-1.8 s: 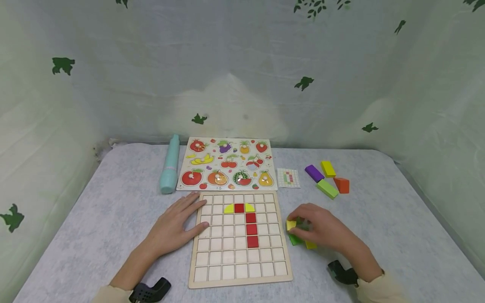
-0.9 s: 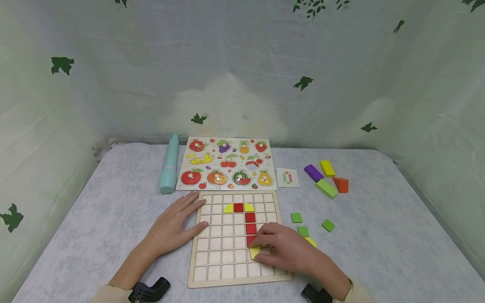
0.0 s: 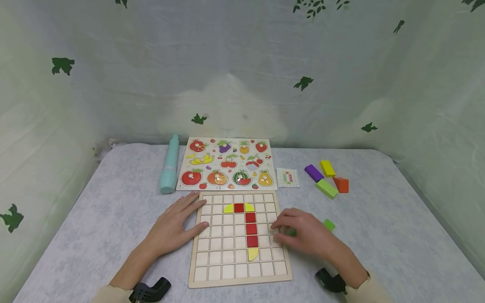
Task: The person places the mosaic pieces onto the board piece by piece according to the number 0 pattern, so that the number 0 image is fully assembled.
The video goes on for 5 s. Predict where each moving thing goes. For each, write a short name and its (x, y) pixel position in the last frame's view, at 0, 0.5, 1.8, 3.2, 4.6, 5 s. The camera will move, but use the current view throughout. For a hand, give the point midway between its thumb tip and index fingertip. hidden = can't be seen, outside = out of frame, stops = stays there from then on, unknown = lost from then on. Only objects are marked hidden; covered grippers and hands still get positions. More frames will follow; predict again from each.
green square tile: (297, 217) (297, 217) (255, 242) (241, 255) stops
right hand: (265, 235) (286, 221) (245, 245) (244, 250) (295, 228) (297, 227)

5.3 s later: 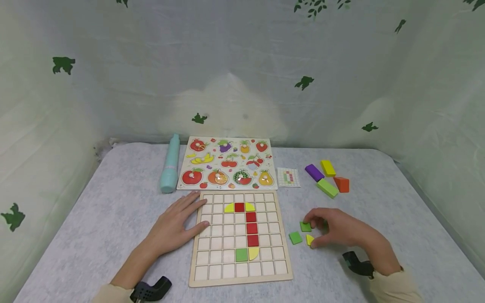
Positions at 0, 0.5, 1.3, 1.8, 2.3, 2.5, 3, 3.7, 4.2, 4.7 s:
yellow quarter-circle tile: (310, 240) (305, 225) (303, 231) (302, 227) (278, 228) (266, 230) (238, 243) (230, 255) stops
green square tile: (305, 226) (298, 218) stops
right hand: (300, 233) (296, 228) (294, 233) (292, 231) (269, 231) (257, 233) (229, 246) (219, 258) (220, 257) (223, 257)

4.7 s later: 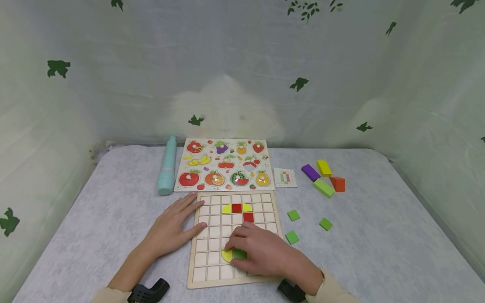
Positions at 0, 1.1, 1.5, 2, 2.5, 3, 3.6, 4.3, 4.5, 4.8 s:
green square tile: (293, 215) (293, 215) (293, 215) (286, 213) (260, 219) (238, 233) (226, 244) stops
right hand: (221, 258) (274, 218) (284, 217) (277, 215) (251, 222) (228, 236) (218, 246) (236, 233) (246, 229) (261, 223)

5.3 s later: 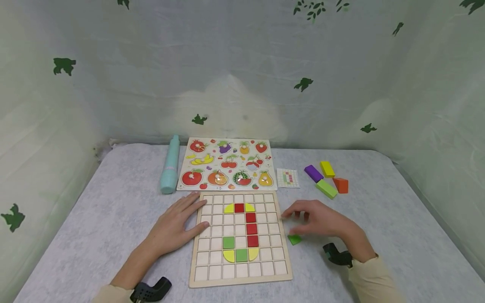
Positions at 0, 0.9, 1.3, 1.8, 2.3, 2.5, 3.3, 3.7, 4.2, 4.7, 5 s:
green square tile: (295, 239) (291, 222) (291, 222) (278, 219) (258, 219) (248, 218) (229, 230) stops
right hand: (279, 226) (281, 223) (282, 223) (268, 221) (249, 221) (241, 221) (223, 232) (226, 231) (252, 222) (286, 219) (302, 220)

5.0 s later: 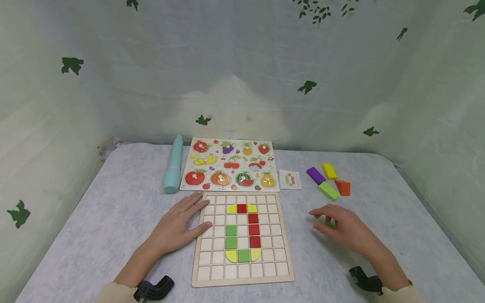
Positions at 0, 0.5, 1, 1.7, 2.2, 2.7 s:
green square tile: (330, 225) (330, 227) (320, 222) (268, 213) (239, 216) hidden
right hand: (304, 221) (318, 228) (309, 224) (257, 215) (229, 218) unknown

